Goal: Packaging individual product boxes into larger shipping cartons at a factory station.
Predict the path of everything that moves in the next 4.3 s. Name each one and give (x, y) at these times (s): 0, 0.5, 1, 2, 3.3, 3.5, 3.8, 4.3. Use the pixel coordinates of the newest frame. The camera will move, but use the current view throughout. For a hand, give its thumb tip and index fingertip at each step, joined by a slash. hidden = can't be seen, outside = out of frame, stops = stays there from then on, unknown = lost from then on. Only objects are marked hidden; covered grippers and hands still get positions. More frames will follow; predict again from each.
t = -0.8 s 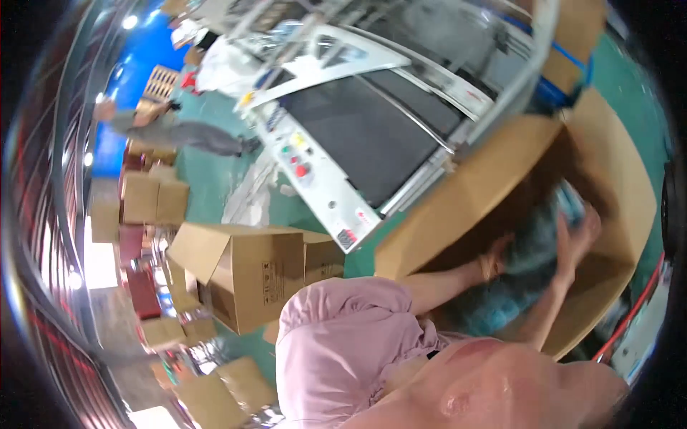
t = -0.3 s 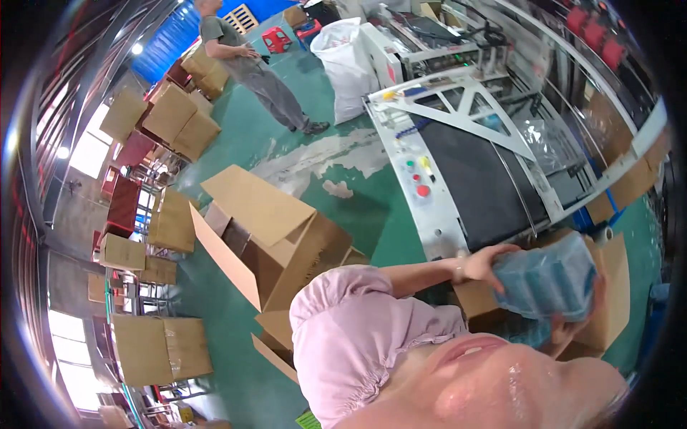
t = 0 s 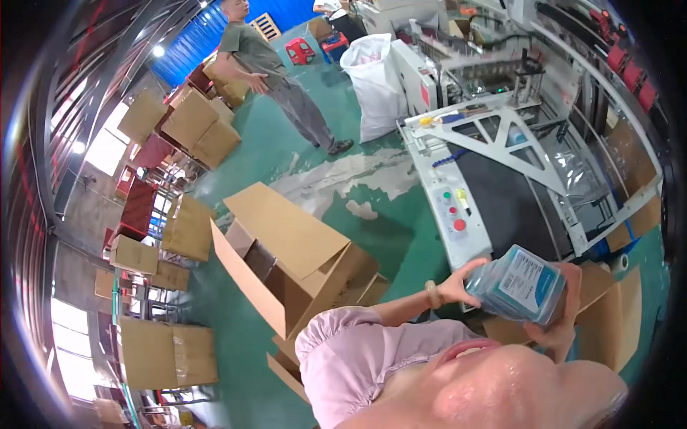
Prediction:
stack of clear plastic boxes with teal labels: (517, 285) (491, 280) (460, 278) (484, 278) (468, 271) (479, 272) (482, 277) (478, 271)
clear plastic box with teal label: hidden (583, 220) (571, 241) (560, 202) hidden hidden hidden hidden
clear plastic box with teal label: hidden hidden hidden hidden (574, 244) (590, 236) stops
clear plastic box with teal label: hidden hidden hidden hidden hidden hidden (508, 282) (574, 259)
left hand: (479, 306)/(488, 262) (471, 293)/(475, 247) (444, 277)/(455, 264) (464, 299)/(462, 255) (459, 300)/(449, 256) (469, 300)/(459, 255) (474, 295)/(475, 255) (470, 291)/(465, 251)
right hand: (530, 324)/(561, 268) (580, 250)/(599, 230) (570, 253)/(583, 242) (521, 297)/(532, 236) (557, 254)/(575, 243) (538, 252)/(543, 239) (519, 287)/(513, 278) (579, 262)/(575, 271)

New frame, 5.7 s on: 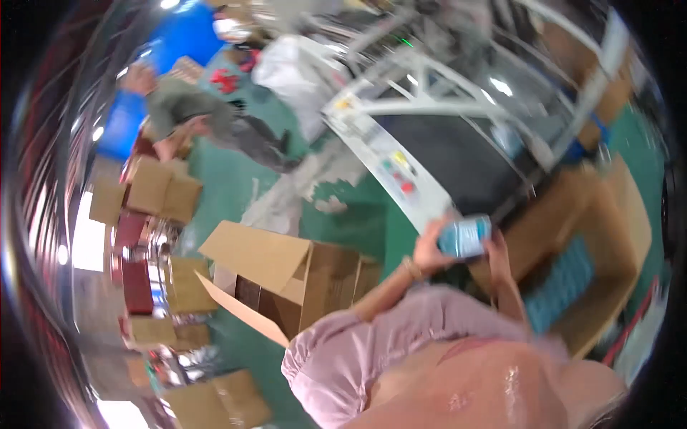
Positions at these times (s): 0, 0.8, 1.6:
stack of clear plastic boxes with teal labels: (464, 237) (433, 248) (435, 259)
clear plastic box with teal label: hidden (465, 232) (543, 172)
left hand: (457, 259)/(446, 217) (444, 260)/(423, 224) (433, 272)/(425, 240)
right hand: (482, 236)/(480, 227) (479, 233)/(481, 226) (550, 174)/(555, 187)

